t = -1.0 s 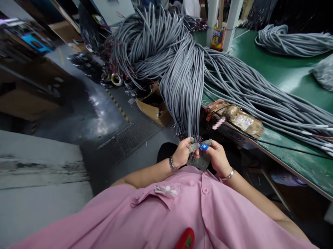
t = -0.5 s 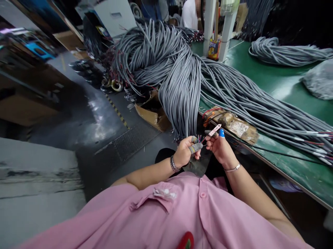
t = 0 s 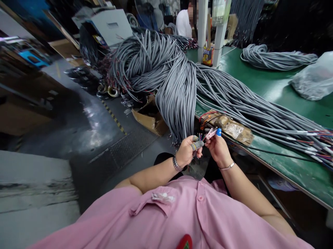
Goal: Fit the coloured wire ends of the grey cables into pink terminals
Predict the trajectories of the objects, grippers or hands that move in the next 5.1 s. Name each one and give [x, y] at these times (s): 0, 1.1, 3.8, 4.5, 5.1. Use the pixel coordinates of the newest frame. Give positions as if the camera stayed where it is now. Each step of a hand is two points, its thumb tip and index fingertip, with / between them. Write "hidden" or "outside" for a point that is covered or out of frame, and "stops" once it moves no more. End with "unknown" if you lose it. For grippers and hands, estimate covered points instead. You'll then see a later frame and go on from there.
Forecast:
right hand: [219, 130]/[211, 135] [218, 130]/[213, 135] [253, 160]/[245, 160] [264, 147]/[257, 141] [263, 148]/[258, 141]

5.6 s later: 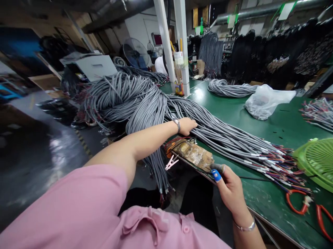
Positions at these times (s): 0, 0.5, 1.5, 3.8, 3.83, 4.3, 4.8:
bunch of grey cables with white labels: [200, 128] [195, 120] [206, 128] hidden hidden [123, 226] [125, 202]
left hand: [189, 132]/[193, 129] [189, 122]/[190, 120] [193, 130]/[190, 126] unknown

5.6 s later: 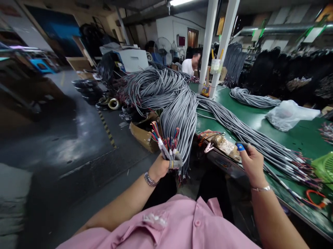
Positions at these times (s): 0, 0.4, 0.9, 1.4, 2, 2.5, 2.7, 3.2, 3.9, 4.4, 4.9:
bunch of grey cables with white labels: [170, 154] [167, 157] [170, 155] [165, 153] [164, 151] [165, 151] [165, 151] [164, 151] [170, 155] [188, 157] [192, 158]
single grey cable: [206, 116] [202, 116] [207, 116] [224, 100] [229, 101] [236, 102] [238, 102] [283, 71] [183, 205] hidden hidden
left hand: [182, 163]/[182, 162] [180, 164]/[179, 164] [180, 163]/[179, 163] [175, 160]/[177, 161] [174, 157]/[174, 158] [174, 156]/[175, 156] [175, 158]/[175, 156] [176, 158]/[175, 157] [182, 164]/[181, 161] [196, 172]/[197, 167] [197, 175]/[194, 169]
right hand: [240, 147]/[237, 144] [207, 118]/[206, 116] [210, 121]/[212, 119] [228, 102]/[229, 102] [235, 103]/[238, 105] unknown

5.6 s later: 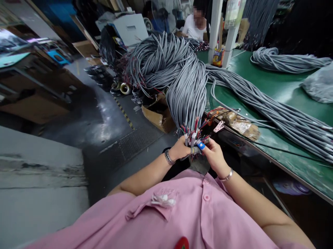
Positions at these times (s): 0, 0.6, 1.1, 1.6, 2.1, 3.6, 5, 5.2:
bunch of grey cables with white labels: [191, 140] [191, 137] [192, 133] [197, 128] [203, 125] [202, 127] stops
left hand: [202, 153]/[201, 146] [203, 144]/[199, 146] [204, 138]/[200, 142] [207, 137]/[202, 141] [212, 136]/[209, 139] stops
right hand: [199, 145]/[199, 143] [204, 141]/[203, 143] [207, 143]/[207, 147] [223, 127]/[214, 131] [225, 123]/[216, 127] [223, 125]/[217, 126] stops

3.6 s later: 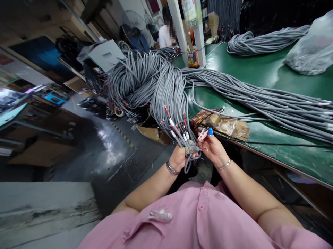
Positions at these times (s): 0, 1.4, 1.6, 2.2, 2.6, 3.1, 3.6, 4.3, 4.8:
bunch of grey cables with white labels: [184, 140] [182, 142] [183, 142] [181, 145] [179, 145] [182, 144] [180, 145] [182, 141] [182, 140]
right hand: [207, 131]/[202, 133] [207, 129]/[204, 132] [208, 129]/[204, 133] [201, 145]/[198, 145] [209, 134]/[205, 138] [208, 129]/[203, 134] [210, 129]/[202, 135] [207, 132]/[205, 135] [208, 129]/[204, 134]

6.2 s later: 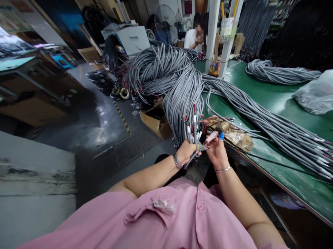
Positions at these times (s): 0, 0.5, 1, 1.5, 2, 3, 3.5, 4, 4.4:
bunch of grey cables with white labels: [194, 137] [186, 140] [189, 144] [190, 146] [191, 145] [189, 144] [189, 139] [192, 137] [193, 136]
left hand: [207, 146]/[200, 149] [199, 150]/[195, 151] [200, 151]/[196, 153] [201, 156]/[196, 157] [203, 157]/[200, 152] [200, 152]/[196, 155] [204, 145]/[200, 149] [204, 146]/[201, 150] [206, 144]/[202, 148]
right hand: [222, 134]/[213, 137] [219, 144]/[208, 145] [208, 149]/[205, 147] [203, 149]/[202, 150] [203, 145]/[201, 148] [204, 145]/[206, 144] [216, 136]/[209, 140] [218, 134]/[210, 137] [217, 133]/[211, 136]

